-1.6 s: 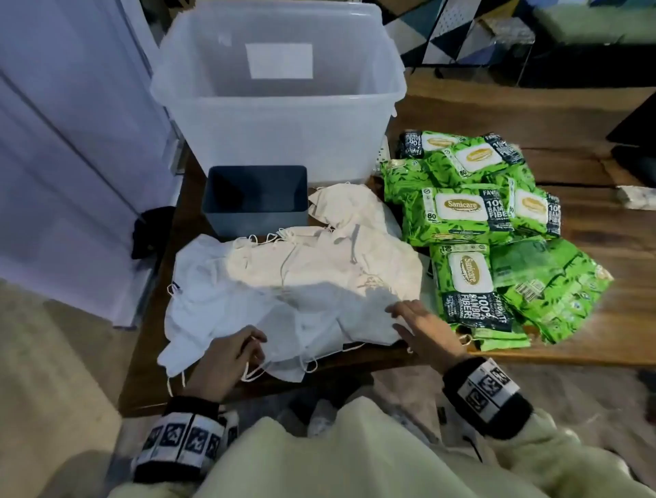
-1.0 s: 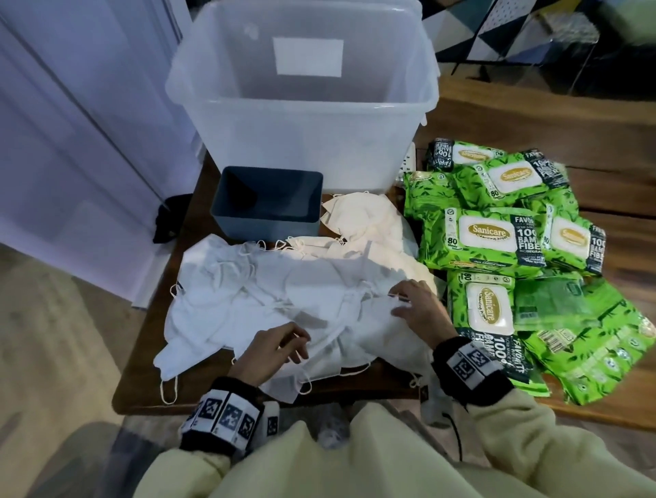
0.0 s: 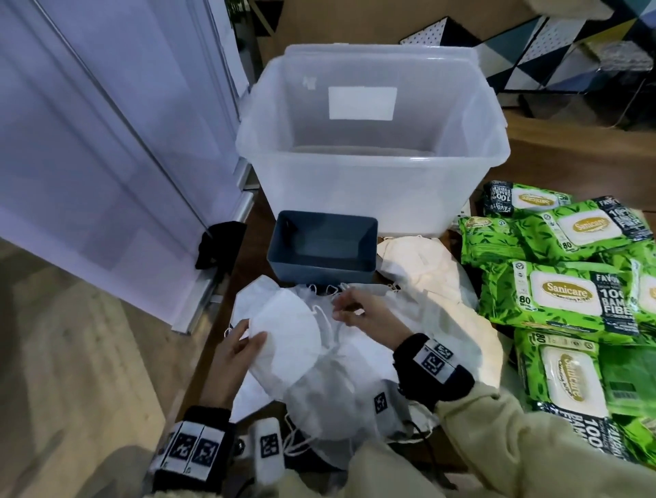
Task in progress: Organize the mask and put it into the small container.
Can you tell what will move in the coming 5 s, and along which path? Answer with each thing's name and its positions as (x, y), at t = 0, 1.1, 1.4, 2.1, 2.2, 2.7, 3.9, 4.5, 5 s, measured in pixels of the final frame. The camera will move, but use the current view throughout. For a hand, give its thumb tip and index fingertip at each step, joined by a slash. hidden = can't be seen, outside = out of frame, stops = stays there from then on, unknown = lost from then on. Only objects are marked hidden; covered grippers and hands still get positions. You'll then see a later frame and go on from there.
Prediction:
stack of white folded masks: (286, 341) (315, 330) (316, 328) (343, 320) (343, 320) (342, 317) (316, 318) (311, 321) (328, 322)
white folded mask: (416, 263) (416, 263) (416, 263) (416, 263) (416, 263) (416, 263) (411, 258) (433, 258) (393, 325)
left hand: (266, 332)/(266, 321) (283, 312)/(301, 316) (305, 314)/(310, 318) (327, 309)/(323, 296) (331, 312)/(328, 301) (336, 318)/(338, 304) (307, 313)/(300, 302) (302, 311)/(292, 294) (316, 317)/(314, 303)

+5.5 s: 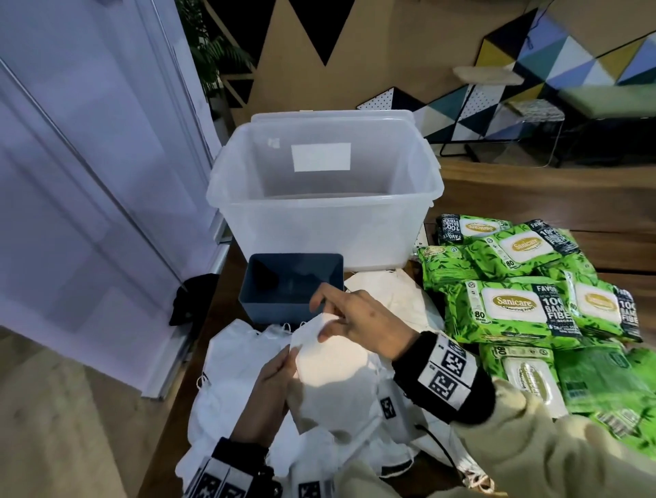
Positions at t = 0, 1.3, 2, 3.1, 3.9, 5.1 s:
stack of white folded masks: (320, 372) (294, 357) (313, 348) (307, 365) (302, 359) (308, 346)
white folded mask: (387, 292) (374, 287) (399, 322) (312, 365) hidden hidden
left hand: (296, 351)/(308, 354) (275, 332)/(274, 338) (293, 331)/(302, 329) (294, 348)/(292, 337) (291, 343)/(285, 333) (286, 332)/(287, 338)
right hand: (316, 335)/(313, 307) (379, 293)/(402, 279) (399, 295)/(405, 295) (336, 363)/(343, 349) (342, 344)/(341, 319) (317, 359)/(305, 374)

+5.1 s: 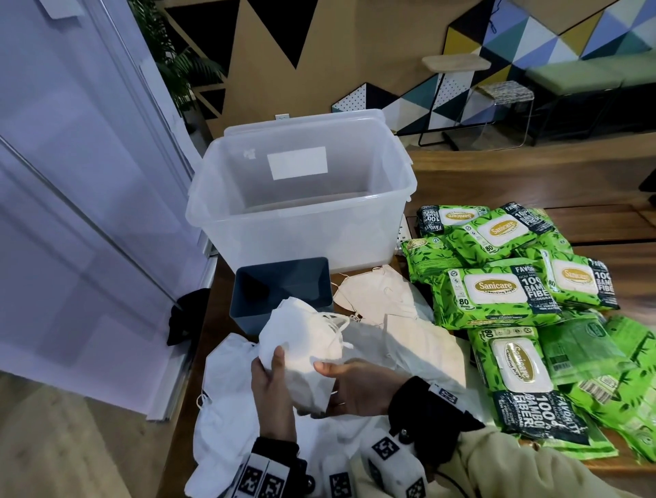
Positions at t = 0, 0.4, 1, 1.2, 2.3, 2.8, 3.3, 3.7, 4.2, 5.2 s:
stack of white folded masks: (300, 353) (303, 339) (307, 341) (309, 352) (292, 336) (279, 333) (277, 342) (298, 343) (300, 365) (243, 372)
white folded mask: (424, 349) (424, 349) (424, 349) (424, 349) (424, 349) (416, 344) (393, 328) (338, 356) (303, 369) hidden
left hand: (277, 343)/(279, 347) (278, 341)/(280, 338) (284, 328)/(267, 326) (279, 311)/(265, 289) (277, 330)/(285, 329) (267, 327)/(271, 324) (265, 332)/(268, 326) (297, 333)/(297, 329) (288, 353)/(293, 339) (229, 360)/(232, 352)
right hand: (309, 365)/(300, 381) (309, 361)/(301, 350) (313, 347)/(311, 331) (313, 354)/(312, 340) (300, 350)/(303, 332) (415, 368)/(431, 341) (415, 326)/(420, 308) (339, 306)/(345, 310) (292, 320)/(300, 322) (367, 351)/(370, 340)

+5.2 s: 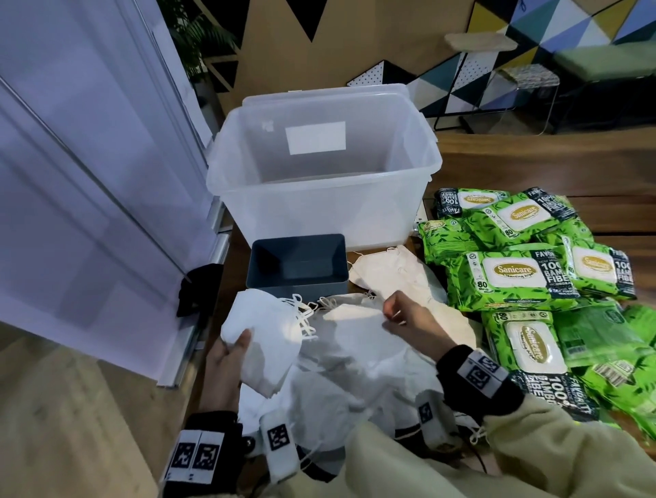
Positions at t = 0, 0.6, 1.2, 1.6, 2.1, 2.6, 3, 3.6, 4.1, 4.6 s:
stack of white folded masks: (262, 339) (313, 349) (305, 343) (266, 345) (261, 346) (286, 316) (307, 325) (311, 317) (268, 336) (255, 347)
white folded mask: (359, 331) (323, 347) (309, 344) hidden hidden hidden hidden hidden hidden hidden
white folded mask: (390, 273) (390, 273) (390, 273) (381, 272) (380, 276) (397, 249) (342, 292) (315, 317) hidden hidden
left hand: (249, 326)/(251, 319) (284, 340)/(294, 329) (294, 329)/(295, 317) (253, 336)/(255, 326) (247, 335)/(242, 327) (276, 305)/(274, 290) (298, 309)/(300, 298) (265, 302)/(284, 312) (232, 322)/(245, 328) (232, 319)/(230, 322)
right hand: (383, 326)/(387, 314) (293, 312)/(294, 287) (293, 303)/(296, 287) (400, 278)/(414, 265) (389, 266)/(399, 246) (413, 226)/(422, 218) (336, 265)/(343, 251) (311, 352)/(292, 344) (337, 334)/(326, 325) (439, 350)/(470, 320)

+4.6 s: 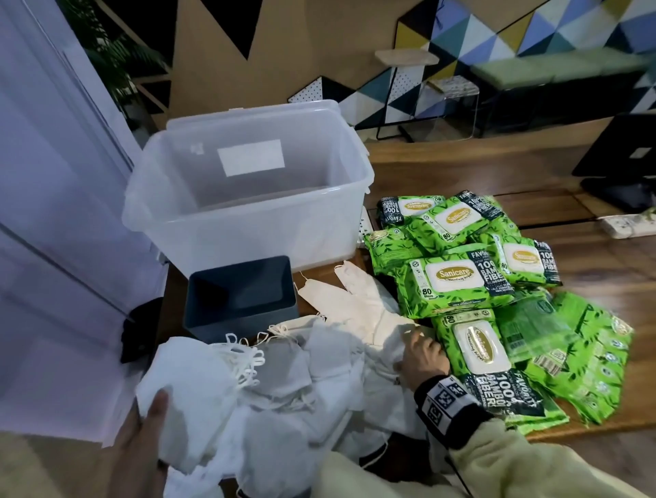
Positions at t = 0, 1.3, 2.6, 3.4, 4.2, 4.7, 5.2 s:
stack of white folded masks: (191, 400) (256, 392) (142, 423) (205, 380) (123, 424) (153, 391) (221, 389)
white folded mask: hidden hidden hidden hidden (302, 338) (263, 367) (235, 384)
left hand: (156, 374)/(161, 375) (207, 355)/(233, 350) (107, 417)/(118, 420) (165, 381)/(200, 378) (82, 429)/(101, 419) (119, 380)/(122, 382) (184, 390)/(186, 380)
right hand: (395, 363)/(421, 328) (235, 344)/(231, 336) (290, 328)/(290, 328) (207, 422)/(187, 420) (288, 369)/(298, 345) (269, 335)/(273, 320) (208, 342)/(215, 331)

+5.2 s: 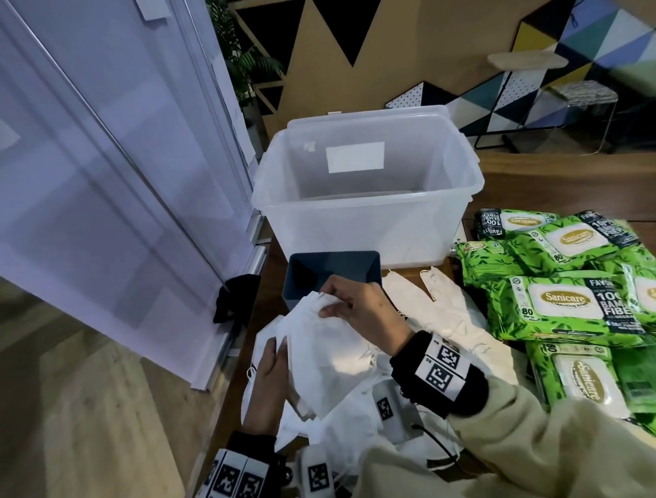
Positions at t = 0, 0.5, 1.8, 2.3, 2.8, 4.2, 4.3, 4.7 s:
stack of white folded masks: (316, 354) (296, 345) (321, 313) (322, 246) (322, 266) (326, 273) stops
left hand: (284, 348)/(284, 341) (288, 337)/(276, 324) (310, 301)/(306, 290) (308, 264)/(301, 257) (300, 281)/(295, 266) (340, 380)/(350, 353) (342, 379)/(351, 351) (348, 355)/(345, 344)
right hand: (316, 309)/(322, 301) (339, 314)/(333, 282) (336, 337)/(330, 278) (343, 266)/(345, 242) (343, 277)/(356, 261) (406, 375)/(403, 376) (386, 387)/(389, 383) (359, 415)/(365, 392)

